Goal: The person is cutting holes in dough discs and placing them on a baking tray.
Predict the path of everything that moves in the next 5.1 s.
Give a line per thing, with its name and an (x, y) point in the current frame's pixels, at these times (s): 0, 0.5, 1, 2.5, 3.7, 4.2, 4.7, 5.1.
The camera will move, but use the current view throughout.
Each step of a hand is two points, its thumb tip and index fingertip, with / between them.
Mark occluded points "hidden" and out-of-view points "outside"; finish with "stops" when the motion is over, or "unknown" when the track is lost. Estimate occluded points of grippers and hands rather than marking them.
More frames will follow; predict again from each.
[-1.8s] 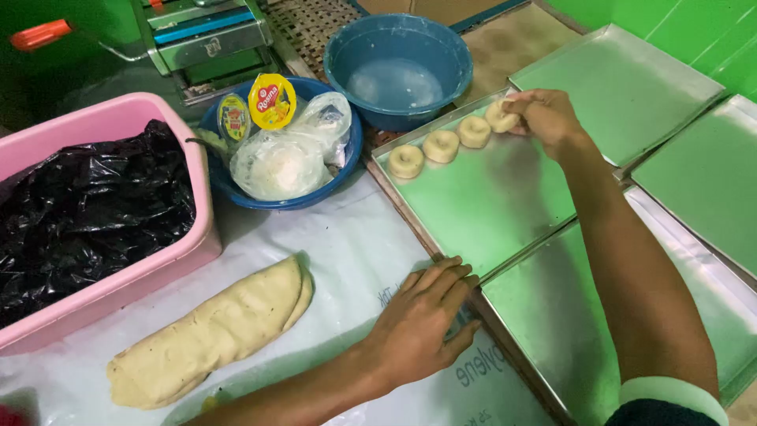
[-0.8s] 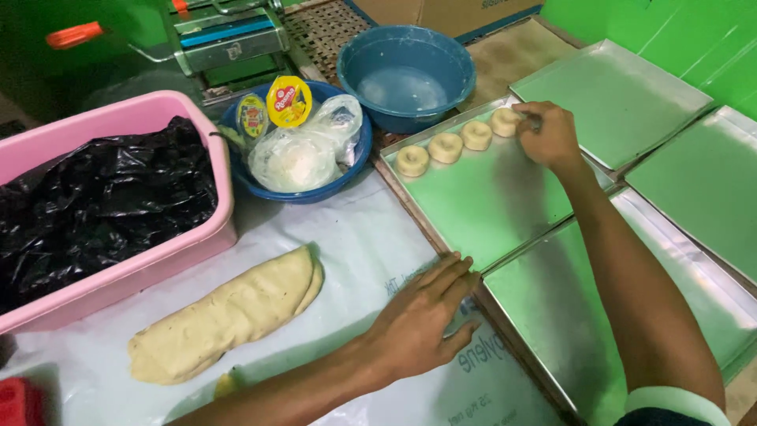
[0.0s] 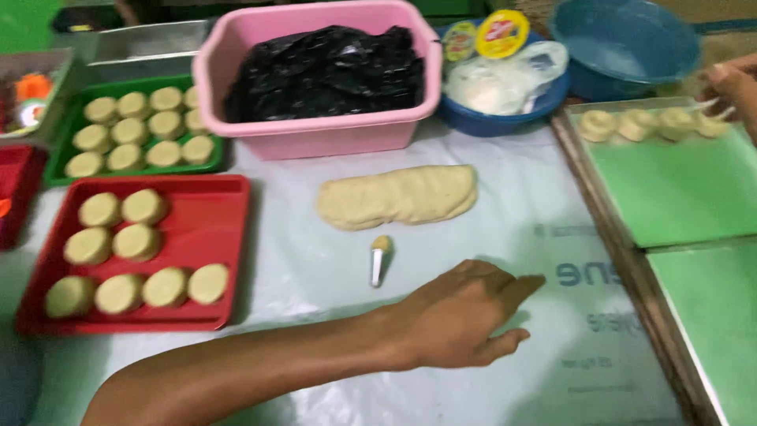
dough disc: (143, 207) (143, 207) (143, 207) (155, 203) (312, 258) stops
metal piping nozzle: (378, 262) (378, 262) (378, 262) (378, 262) (378, 262) (381, 258) (332, 235) (324, 237)
left hand: (515, 335)/(535, 281) (321, 315)/(327, 278) (293, 283)/(288, 260) (293, 270)/(275, 234) (317, 287)/(304, 230) (318, 289)/(309, 230) (320, 278)/(315, 240) (321, 275)/(321, 245)
right hand: (716, 72)/(705, 68) (422, 220)/(409, 202) (182, 243)/(184, 232) (155, 216)/(145, 189) (365, 233)/(367, 227) (367, 259)/(368, 241) (325, 246)/(311, 226) (319, 251)/(304, 234)

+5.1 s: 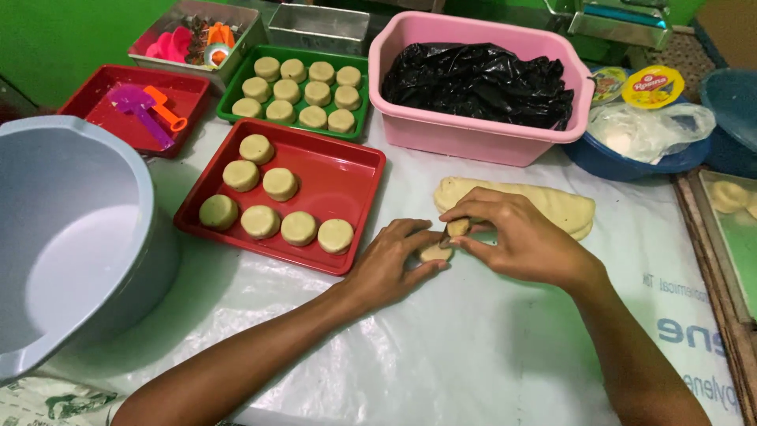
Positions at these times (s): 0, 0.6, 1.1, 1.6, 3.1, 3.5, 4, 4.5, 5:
metal piping nozzle: (453, 233) (451, 235) (444, 239) (441, 241) (435, 246) (437, 245) stops
right hand: (458, 244)/(446, 225) (459, 244)/(451, 228) (455, 247)/(441, 233) (463, 247)/(450, 243) (450, 251)/(444, 249) (449, 251)/(445, 249) (443, 247)/(452, 242) (456, 256)/(448, 248) (446, 250)/(445, 241)

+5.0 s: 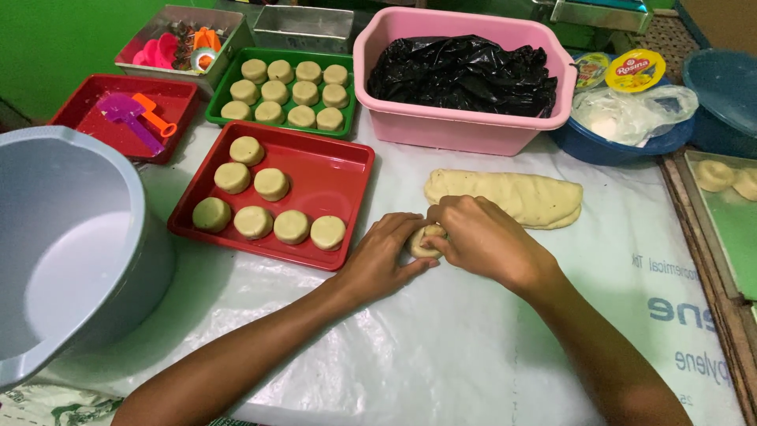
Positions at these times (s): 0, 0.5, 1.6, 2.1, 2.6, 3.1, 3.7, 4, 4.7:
metal piping nozzle: (432, 234) (432, 233) (450, 247) (467, 244) (466, 247) (461, 258) (458, 254) (458, 254) (450, 254)
left hand: (430, 266)/(426, 227) (431, 267)/(427, 228) (436, 269)/(423, 248) (431, 271)/(419, 252) (430, 270)/(420, 252) (430, 271)/(421, 253) (428, 269)/(421, 251) (424, 270)/(425, 231) (416, 244)/(419, 236)
right hand: (438, 244)/(437, 235) (439, 241)/(436, 232) (458, 254)/(467, 252) (472, 244)/(482, 243) (474, 250)/(480, 248) (468, 254)/(478, 255) (464, 250)/(470, 249) (463, 251)/(468, 247) (438, 247)/(439, 243)

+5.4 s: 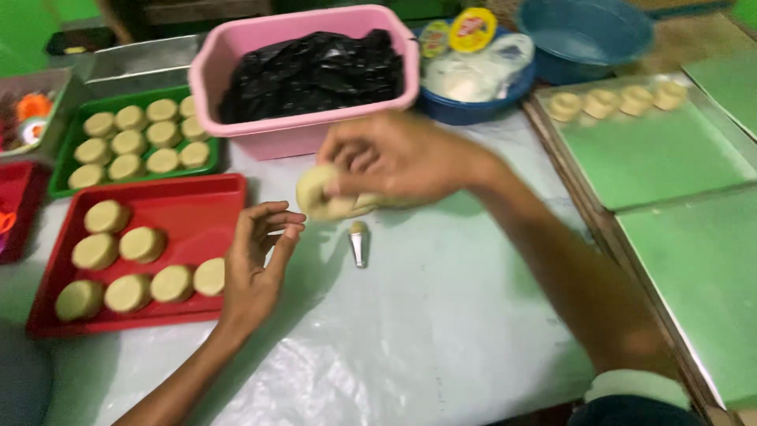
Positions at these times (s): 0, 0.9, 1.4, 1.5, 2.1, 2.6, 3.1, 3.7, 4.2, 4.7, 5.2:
dough disc: (323, 192) (581, 137) (567, 139) stops
dough disc: (142, 245) (142, 245) (142, 245) (142, 245) (142, 245) (142, 245) (142, 245) (122, 230) (130, 233) (169, 193) (308, 237)
left hand: (292, 231)/(283, 204) (515, 309)/(517, 270) (483, 305)/(485, 268) (479, 305)/(481, 268) (400, 308)/(402, 277) (324, 296)/(328, 282) (282, 252)/(263, 219) (284, 249)/(266, 225) (296, 249)/(270, 211) (302, 243)/(273, 209) (321, 266)/(296, 211)
right hand: (334, 186)/(324, 173) (588, 126)/(580, 134) (581, 128)/(582, 129) (585, 132)/(582, 137) (592, 92)/(594, 82) (385, 143)/(374, 130) (168, 230)/(163, 221) (116, 248)/(108, 222) (120, 248)/(120, 227) (155, 196)/(142, 165) (308, 230)/(300, 213)

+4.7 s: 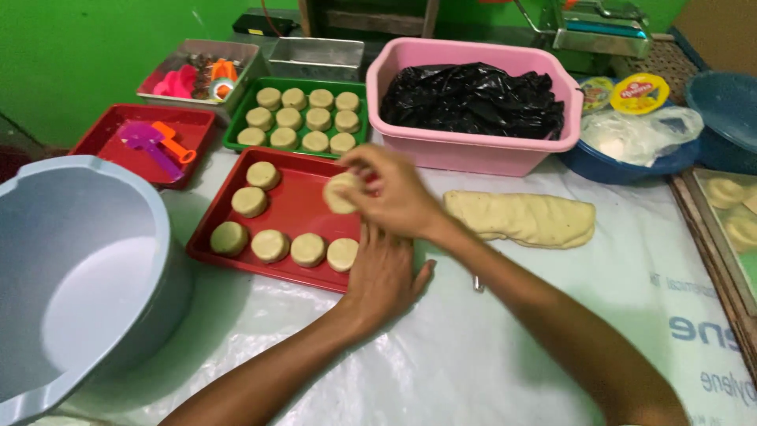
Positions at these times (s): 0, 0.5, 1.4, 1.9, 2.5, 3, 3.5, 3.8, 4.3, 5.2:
dough disc: (343, 193) (437, 263) stops
metal piping nozzle: (478, 282) (478, 282) (479, 276) (489, 270) (449, 249) (450, 251) (444, 260) stops
left hand: (429, 267)/(410, 228) (454, 297)/(441, 237) (443, 288)/(441, 246) (444, 289)/(439, 254) (444, 292)/(438, 253) (443, 290)/(438, 253) (445, 291)/(436, 252) (445, 291)/(435, 254) (444, 290)/(435, 253) (445, 290)/(426, 253)
right hand: (341, 194)/(340, 166) (448, 259)/(443, 241) (473, 268)/(478, 257) (486, 282)/(491, 260) (461, 261)/(445, 236) (456, 259)/(445, 241) (460, 263)/(440, 255) (454, 261)/(441, 258) (450, 265)/(452, 265) (449, 260)/(453, 258)

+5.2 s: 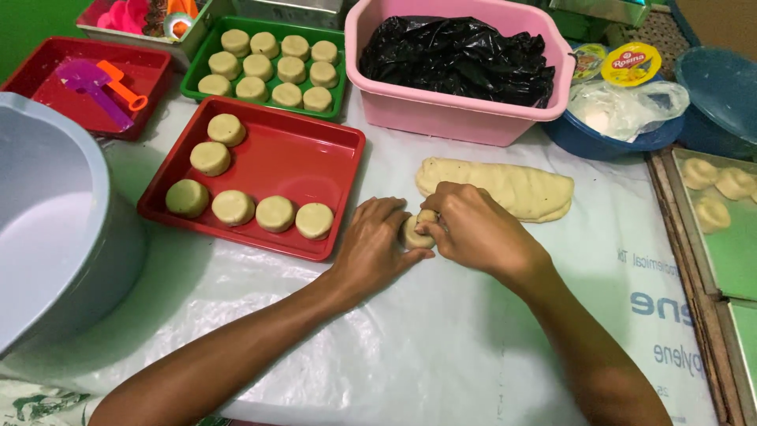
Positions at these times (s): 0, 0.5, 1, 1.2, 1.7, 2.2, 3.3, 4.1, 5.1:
metal piping nozzle: (425, 221) (425, 223) (423, 228) (422, 224) (424, 229) (439, 213) (463, 248) (459, 256) (459, 256)
left hand: (424, 258)/(408, 219) (426, 257)/(410, 220) (425, 258)/(409, 221) (427, 258)/(410, 220) (426, 259)/(411, 220) (425, 259)/(419, 225) (423, 255)/(416, 235) (410, 235)/(411, 213) (411, 230)/(411, 202)
right hand: (431, 227)/(436, 225) (431, 230)/(432, 224) (431, 238)/(430, 229) (426, 232)/(429, 224) (427, 239)/(425, 228) (446, 227)/(447, 208) (474, 249)/(480, 246) (459, 238)/(459, 236) (440, 224)/(453, 224)

